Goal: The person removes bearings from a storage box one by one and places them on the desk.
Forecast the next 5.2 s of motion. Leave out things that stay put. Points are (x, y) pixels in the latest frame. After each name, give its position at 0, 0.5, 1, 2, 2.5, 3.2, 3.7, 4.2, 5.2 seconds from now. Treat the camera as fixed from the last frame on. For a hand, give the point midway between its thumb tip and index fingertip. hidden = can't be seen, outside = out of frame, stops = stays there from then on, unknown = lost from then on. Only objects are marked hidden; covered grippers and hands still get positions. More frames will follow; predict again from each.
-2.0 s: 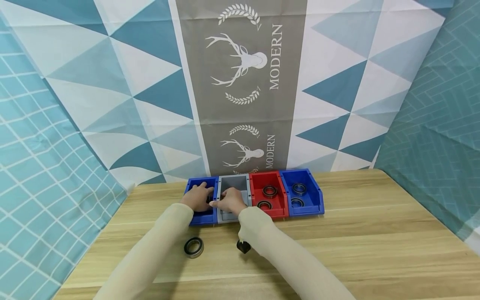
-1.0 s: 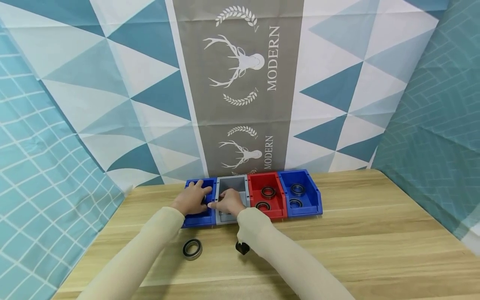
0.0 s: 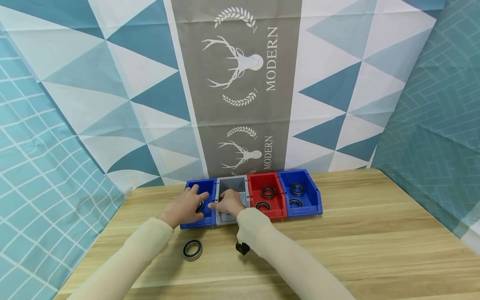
black and silver ring bearing: (199, 206) (198, 212) (199, 216) (195, 224) (193, 229) (192, 234) (191, 236) (189, 240) (186, 252)
left hand: (201, 208) (200, 214) (201, 217) (200, 228) (196, 233) (196, 238) (195, 241) (193, 245) (192, 256)

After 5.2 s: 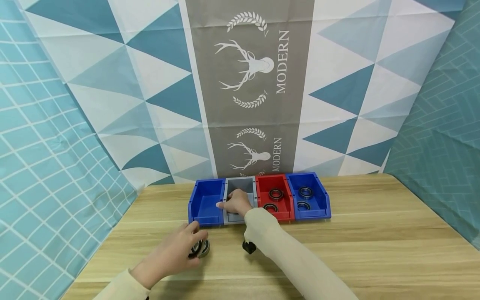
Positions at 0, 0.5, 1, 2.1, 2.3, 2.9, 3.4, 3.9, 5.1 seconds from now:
black and silver ring bearing: (194, 248) (193, 255) (193, 260) (191, 267) stops
left hand: (199, 252) (198, 259) (196, 264) (193, 276) (193, 277) (196, 279) (196, 280) (195, 279) (208, 230)

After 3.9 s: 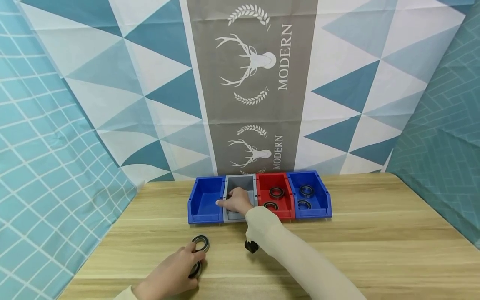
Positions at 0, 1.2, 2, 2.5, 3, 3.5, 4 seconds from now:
left hand: (194, 278) (208, 229) (218, 193) (219, 197) stops
right hand: (218, 201) (224, 203) (229, 201) (229, 200) (231, 200) (228, 203) (229, 207)

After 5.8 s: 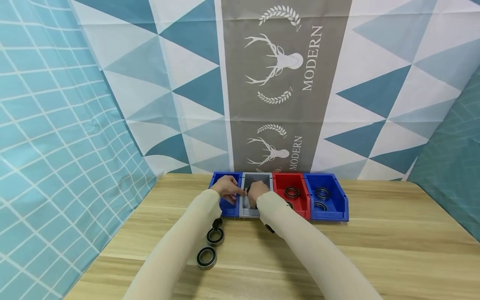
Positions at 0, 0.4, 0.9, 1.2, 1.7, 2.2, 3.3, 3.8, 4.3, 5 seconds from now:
black and silver ring bearing: hidden hidden (254, 206) (254, 204) (253, 199) (254, 199) (256, 209) (255, 217) (255, 226) (255, 236)
right hand: (250, 204) (249, 204) (246, 203) (244, 204) (245, 204) (245, 203) (248, 211) (245, 219) (244, 227) (244, 237)

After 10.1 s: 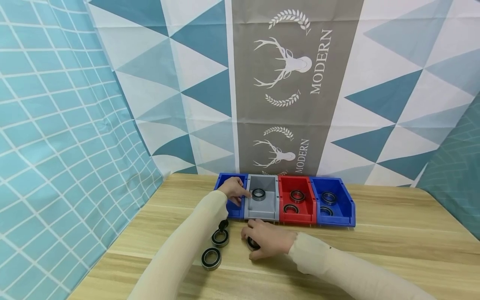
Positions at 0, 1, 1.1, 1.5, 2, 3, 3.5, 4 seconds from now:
left hand: (242, 195) (242, 194) (242, 194) (242, 194) (242, 194) (243, 196) (249, 187) (263, 194)
right hand: (243, 251) (252, 225) (255, 221) (264, 207) (269, 201) (274, 201) (272, 204) (273, 205)

